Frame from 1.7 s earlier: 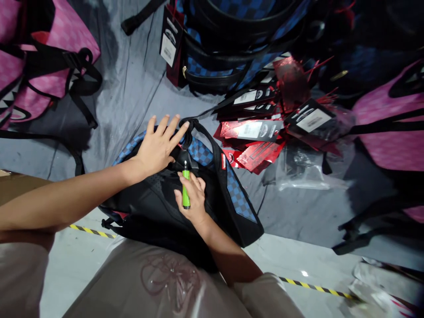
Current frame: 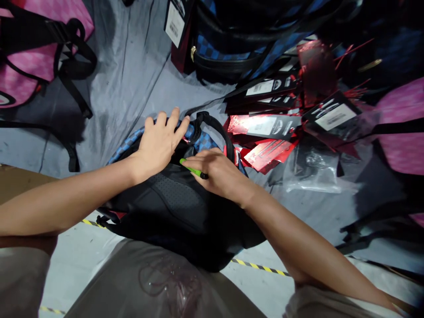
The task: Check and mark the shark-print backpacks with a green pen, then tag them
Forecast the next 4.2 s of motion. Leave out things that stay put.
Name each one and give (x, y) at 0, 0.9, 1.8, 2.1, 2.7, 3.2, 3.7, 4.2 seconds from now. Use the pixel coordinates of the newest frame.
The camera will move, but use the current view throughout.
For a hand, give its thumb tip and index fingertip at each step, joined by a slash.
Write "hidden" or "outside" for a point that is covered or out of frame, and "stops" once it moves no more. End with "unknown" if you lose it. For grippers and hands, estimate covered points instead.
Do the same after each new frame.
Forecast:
green pen: (193, 169) (204, 166) (195, 164) (194, 165) (191, 169) (188, 168) (173, 165) (175, 164)
left hand: (176, 144)/(188, 119) (175, 146)/(189, 118) (174, 145)/(188, 119) (168, 149)/(189, 118) (153, 149)/(183, 114) (150, 144)/(183, 116) stops
right hand: (188, 171)/(177, 170) (197, 171)/(191, 161) (189, 165)/(185, 161) (189, 166)/(185, 164) (187, 170)/(180, 166) (182, 170)/(176, 163) (163, 165)/(158, 157) (166, 166)/(158, 156)

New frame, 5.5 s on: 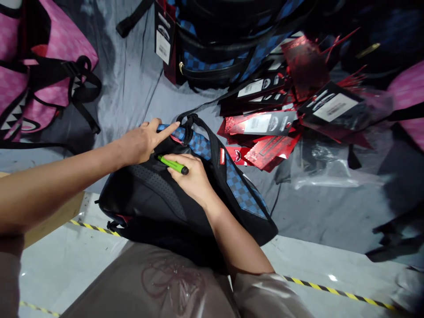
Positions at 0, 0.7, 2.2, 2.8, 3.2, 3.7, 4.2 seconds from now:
green pen: (174, 164) (354, 192) (406, 216) (240, 180) (199, 127) (167, 140) (158, 138)
blue checkered shark backpack: (185, 193) (165, 184) (170, 187) (162, 209) (160, 187) (160, 184) (176, 207)
small pink and black card: hidden hidden (374, 193) (203, 170) (176, 126) hidden hidden
left hand: (150, 146)/(175, 123) (146, 138)/(159, 114) (147, 136)/(161, 111) (202, 175)/(204, 159) (159, 161)/(157, 144) (151, 161)/(131, 131) (142, 156)/(129, 136)
right hand: (166, 168)/(158, 158) (332, 179)/(323, 166) (402, 200)/(377, 196) (209, 183)/(214, 168) (183, 129)/(188, 123) (171, 144)/(163, 149) (153, 144)/(149, 140)

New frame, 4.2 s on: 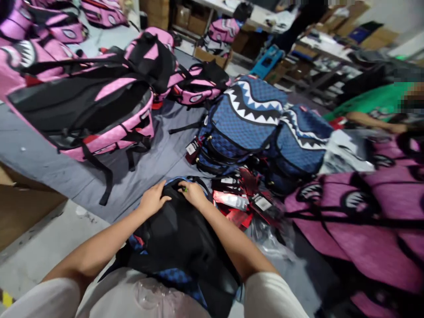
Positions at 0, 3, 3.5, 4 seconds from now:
green pen: (184, 188) hidden (262, 239) (291, 131)
blue checkered shark backpack: (182, 243) (143, 191) (160, 163) (293, 87)
left hand: (169, 196)/(165, 181) (96, 167)/(112, 168) (124, 175)/(119, 161) unknown
right hand: (180, 191)/(175, 187) (188, 208)/(186, 210) (238, 227)/(234, 220) (296, 118)/(293, 115)

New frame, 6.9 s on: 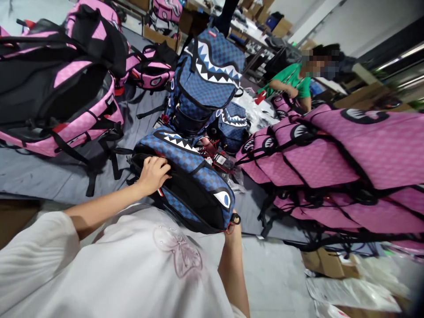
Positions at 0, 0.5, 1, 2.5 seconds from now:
blue checkered shark backpack: (185, 179) (186, 177) (182, 177) outside
left hand: (169, 174)/(169, 169) (176, 174)/(178, 171) (178, 172)/(180, 172) outside

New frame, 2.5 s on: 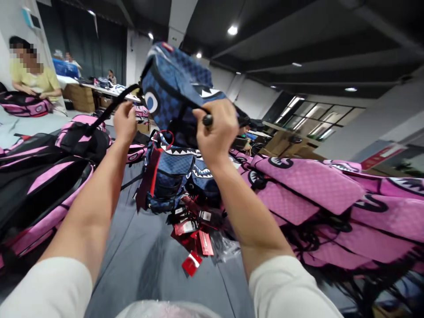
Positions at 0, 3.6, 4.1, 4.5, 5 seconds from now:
green pen: (207, 120) (173, 285) (167, 304) (172, 315) (190, 303)
blue checkered shark backpack: (189, 95) (180, 155) stops
blue checkered shark backpack: hidden (121, 269) (124, 278) (130, 274) (139, 262)
left hand: (136, 114)/(134, 113) (82, 262)/(58, 247) (158, 252)/(156, 243) (152, 232)/(143, 229) (154, 249)/(153, 239)
right hand: (195, 112)/(194, 118) (166, 286)/(172, 283) (165, 303)/(169, 298) (170, 308)/(171, 306) (180, 293)/(180, 300)

